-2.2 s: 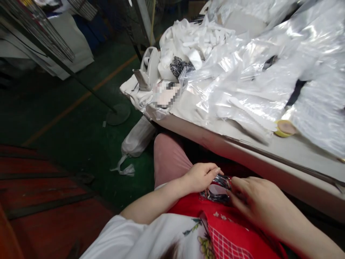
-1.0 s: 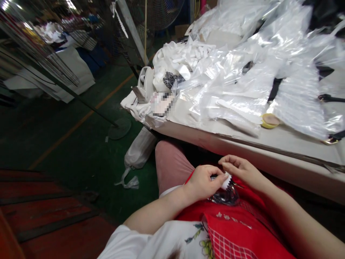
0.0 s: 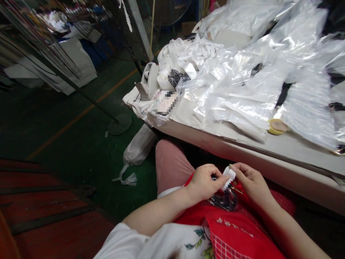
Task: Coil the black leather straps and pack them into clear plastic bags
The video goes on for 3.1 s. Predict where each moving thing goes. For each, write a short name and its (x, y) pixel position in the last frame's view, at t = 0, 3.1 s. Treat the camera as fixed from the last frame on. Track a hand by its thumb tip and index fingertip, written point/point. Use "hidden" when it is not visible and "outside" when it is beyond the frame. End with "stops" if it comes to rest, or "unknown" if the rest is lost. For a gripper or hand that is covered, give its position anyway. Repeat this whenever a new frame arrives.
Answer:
right hand: (230, 167)/(230, 176) outside

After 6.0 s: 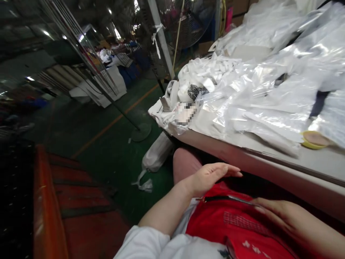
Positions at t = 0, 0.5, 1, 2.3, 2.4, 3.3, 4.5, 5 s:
black strap in clear plastic sleeve: (244, 202) (247, 191) (244, 184) (224, 168) (216, 173) (219, 168) (243, 174) (224, 165)
left hand: (228, 169)/(240, 170) (226, 190)/(227, 205) (219, 182)/(222, 197) (215, 156)/(228, 170) (206, 150)/(219, 155) (202, 151)/(218, 154) (228, 167)/(225, 175) (212, 143)/(229, 166)

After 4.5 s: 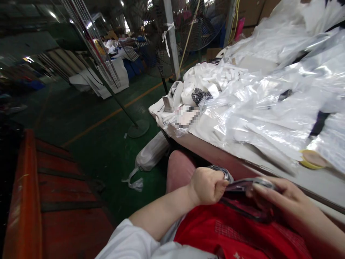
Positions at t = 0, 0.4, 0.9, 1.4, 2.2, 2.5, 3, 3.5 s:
black strap in clear plastic sleeve: (243, 189) (223, 176) (209, 152) (230, 177) (223, 181) (221, 179) (242, 188) (234, 189)
left hand: (228, 180)/(223, 186) (214, 152)/(229, 179) (188, 135)/(207, 143) (229, 180)/(223, 179) (216, 161)/(217, 191) (220, 168)/(223, 185) (219, 161)/(230, 173) (231, 170)/(232, 171)
right hand: (249, 190)/(248, 201) (226, 189)/(218, 184) (233, 182)/(229, 184) (246, 195)/(241, 202) (238, 178)/(238, 191) (230, 190)/(225, 190) (242, 183)/(236, 191) (232, 199)/(227, 191)

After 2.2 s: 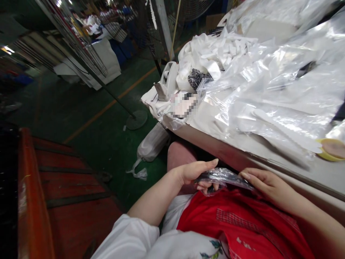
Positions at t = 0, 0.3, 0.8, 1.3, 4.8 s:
black strap in clear plastic sleeve: (224, 178) (222, 178) (245, 185) (237, 186) (239, 193)
left hand: (217, 158)/(218, 190) (220, 167)/(224, 184) (220, 156)/(232, 169) (233, 167)/(235, 167) (234, 190)/(236, 191)
right hand: (241, 175)/(241, 187) (232, 189)/(226, 187) (246, 181)/(239, 187) (234, 198)/(229, 186) (288, 126)/(287, 130)

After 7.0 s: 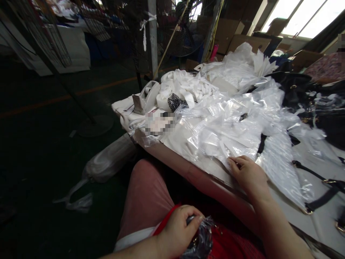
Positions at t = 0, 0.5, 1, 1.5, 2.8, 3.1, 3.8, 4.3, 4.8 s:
black strap in clear plastic sleeve: (199, 238) (199, 238) (199, 237) (199, 237) (200, 239) (202, 243) outside (203, 256) outside
white serrated paper strip: hidden hidden hidden (224, 160) hidden (260, 168) hidden hidden (212, 228)
left hand: (201, 217)/(205, 221) (202, 217)/(205, 220) (201, 216)/(205, 219) (201, 217)/(205, 219) (202, 219)/(205, 221) (202, 218)/(206, 222) (201, 222)/(207, 228) (205, 228)/(209, 236) (216, 246)/(210, 256)

